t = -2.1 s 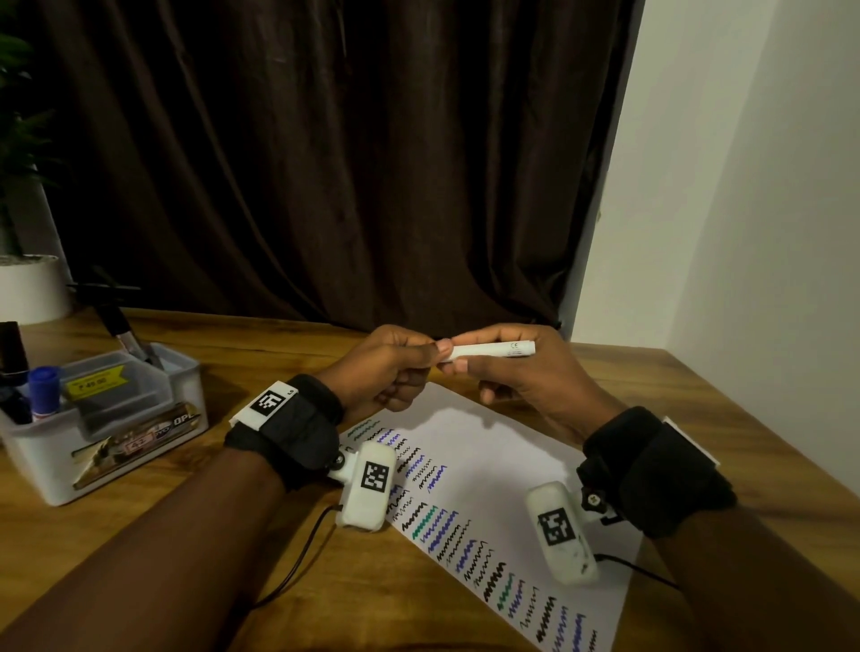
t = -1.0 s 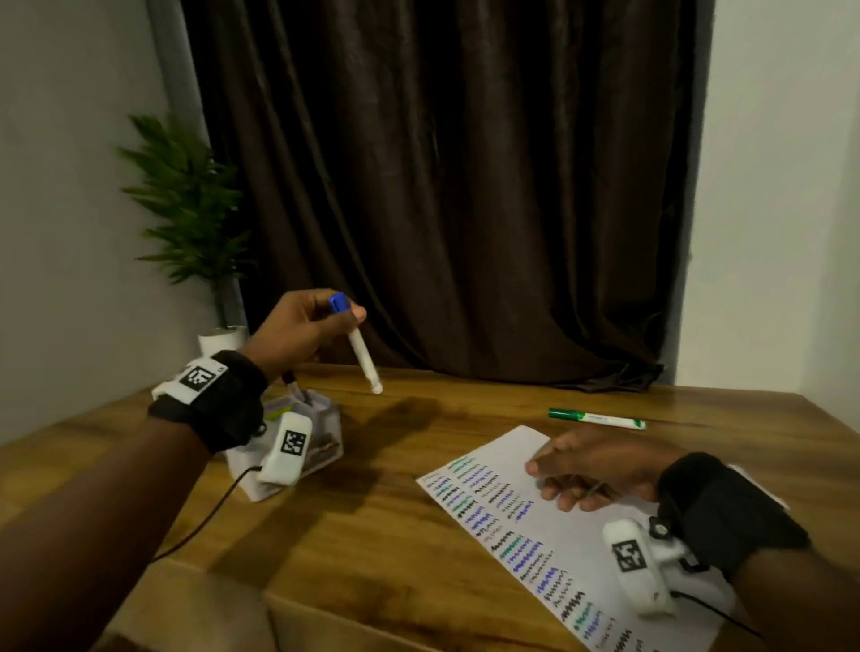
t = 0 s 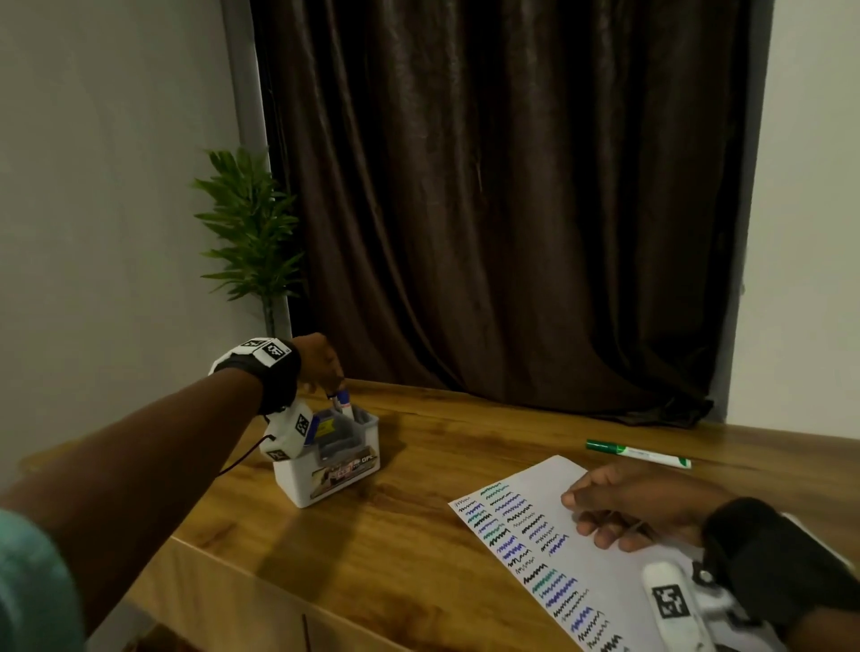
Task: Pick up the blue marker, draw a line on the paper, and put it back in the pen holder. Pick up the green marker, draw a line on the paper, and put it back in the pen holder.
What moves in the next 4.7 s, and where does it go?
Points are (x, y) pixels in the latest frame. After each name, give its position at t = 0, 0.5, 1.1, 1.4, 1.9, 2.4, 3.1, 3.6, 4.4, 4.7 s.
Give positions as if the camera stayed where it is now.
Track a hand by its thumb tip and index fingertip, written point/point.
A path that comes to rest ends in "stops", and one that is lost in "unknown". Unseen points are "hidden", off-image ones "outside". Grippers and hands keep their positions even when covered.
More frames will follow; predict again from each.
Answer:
green and white marker: (640, 454) (640, 454) (640, 454) (640, 454) (640, 454) (631, 410) (620, 434) (605, 425) (610, 415) (614, 415)
green marker cap: (603, 446) (603, 446) (603, 446) (603, 446) (590, 444) (573, 406) (573, 433) hidden hidden hidden
left hand: (332, 388)/(333, 388) (423, 291)/(428, 293) (536, 415)/(543, 420) (561, 429)/(567, 434) (550, 427)/(555, 431) (554, 401)/(562, 409) (561, 424)/(560, 428) (573, 436)/(578, 459) (572, 426)/(583, 453) (574, 428)/(586, 450)
right hand: (565, 500)/(570, 510) (563, 499)/(568, 507) (565, 493)/(573, 507) (578, 461)/(581, 474) (596, 445)/(607, 441) (578, 412)/(575, 415) (604, 432)/(610, 424) (595, 414)/(588, 420) (584, 421)/(579, 435) (588, 419)/(582, 435)

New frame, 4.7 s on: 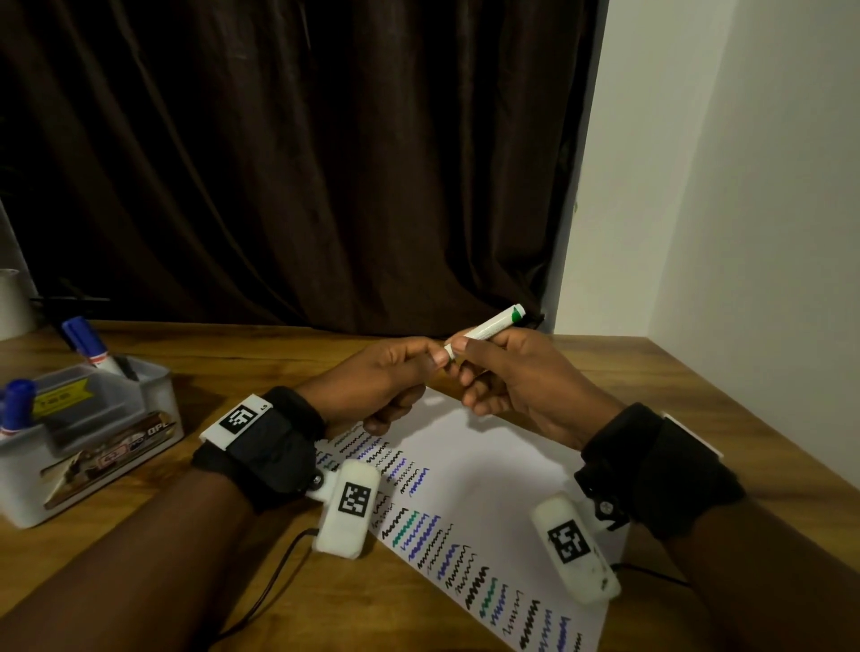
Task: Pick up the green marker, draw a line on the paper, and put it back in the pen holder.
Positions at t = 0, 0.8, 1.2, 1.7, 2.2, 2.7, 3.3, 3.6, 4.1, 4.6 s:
green and white marker: (476, 336) (461, 429) (459, 433) (460, 429) (462, 423) (467, 419) (479, 371) (492, 337) (492, 338) (468, 357)
green marker cap: hidden (390, 397) (388, 400) (387, 398) (388, 398) (388, 399) (386, 378) (391, 348) (410, 353) (396, 357)
left hand: (445, 353)/(456, 377) (428, 348)/(434, 394) (427, 352)/(433, 394) (428, 351)/(434, 394) (427, 353)/(433, 394) (428, 354)/(434, 395) (415, 353)/(413, 368) (400, 362)/(404, 341) (414, 363)/(424, 349) (441, 347)/(451, 363)
right hand: (458, 341)/(450, 361) (448, 446)/(440, 445) (447, 450)/(437, 449) (451, 444)/(443, 444) (449, 437)/(443, 440) (455, 431)/(450, 433) (462, 380)/(458, 382) (479, 335)/(467, 336) (484, 331)/(477, 333) (461, 365)/(452, 352)

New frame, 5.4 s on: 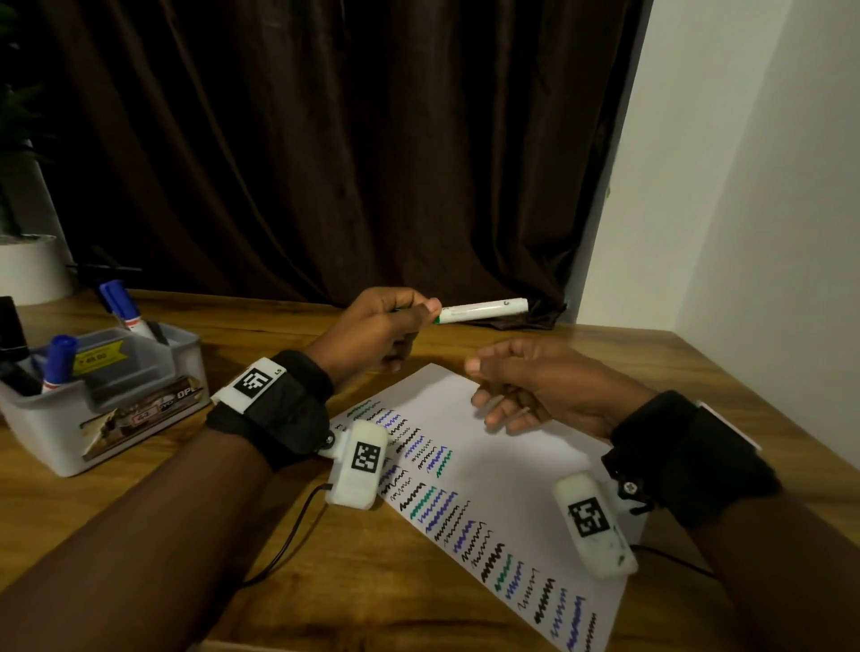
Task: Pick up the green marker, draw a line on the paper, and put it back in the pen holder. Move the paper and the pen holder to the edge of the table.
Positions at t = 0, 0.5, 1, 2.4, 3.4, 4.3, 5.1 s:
green and white marker: (464, 313) (433, 307) (168, 226) (131, 319) stops
green marker cap: (433, 319) (389, 303) (124, 168) (116, 294) stops
white paper with scribbled lines: (490, 479) (490, 479) (490, 479) (490, 479) (692, 477) (648, 371) (648, 371)
left hand: (436, 307)/(435, 325) (405, 299)/(410, 297) (154, 171)/(143, 192) (326, 449)/(327, 419) (628, 612)/(564, 507) (521, 601)/(523, 594) outside
right hand: (466, 368)/(468, 372) (463, 405)/(465, 414) (464, 405)/(468, 417) (496, 413)/(491, 407) (768, 603)/(755, 540) (722, 551)/(701, 558) (164, 317)/(186, 333)

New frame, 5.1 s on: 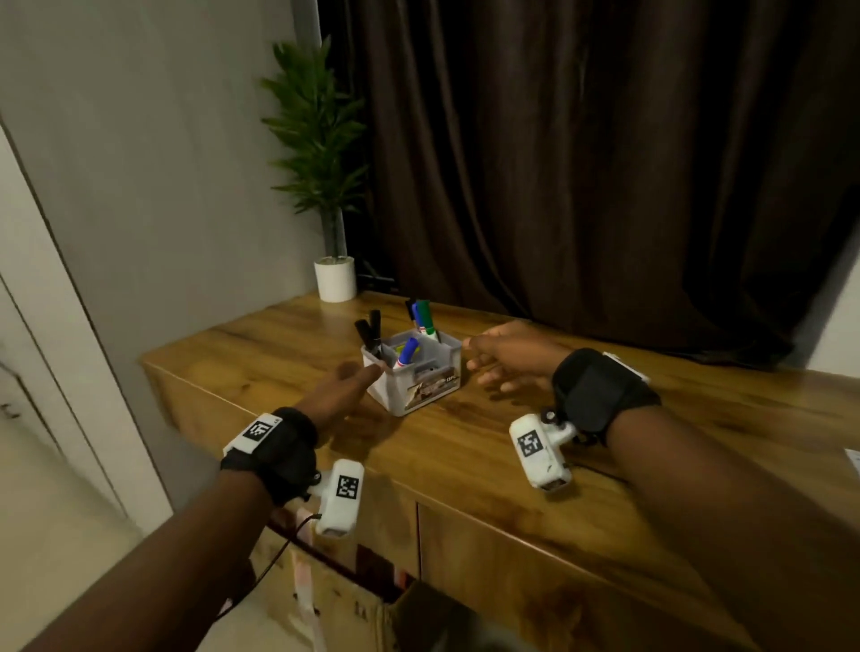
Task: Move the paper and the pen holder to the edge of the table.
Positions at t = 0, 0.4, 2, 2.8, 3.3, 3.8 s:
white marker with blue cap: (421, 323) (423, 317) (581, 298) (527, 276) (528, 243) hidden
green and white marker: (430, 329) (434, 328) (584, 309) (531, 301) (530, 289) (530, 289)
green marker cap: (425, 313) (428, 313) (582, 302) (528, 288) (528, 273) (528, 273)
gray plastic pen holder: (414, 372) (417, 363) (559, 321) (509, 312) stops
left hand: (386, 362)/(375, 368) (392, 355)/(394, 356) unknown
right hand: (465, 338)/(467, 346) (451, 340)/(446, 348) (595, 326)/(592, 327) (541, 312)/(537, 316) (650, 344)/(638, 332) outside

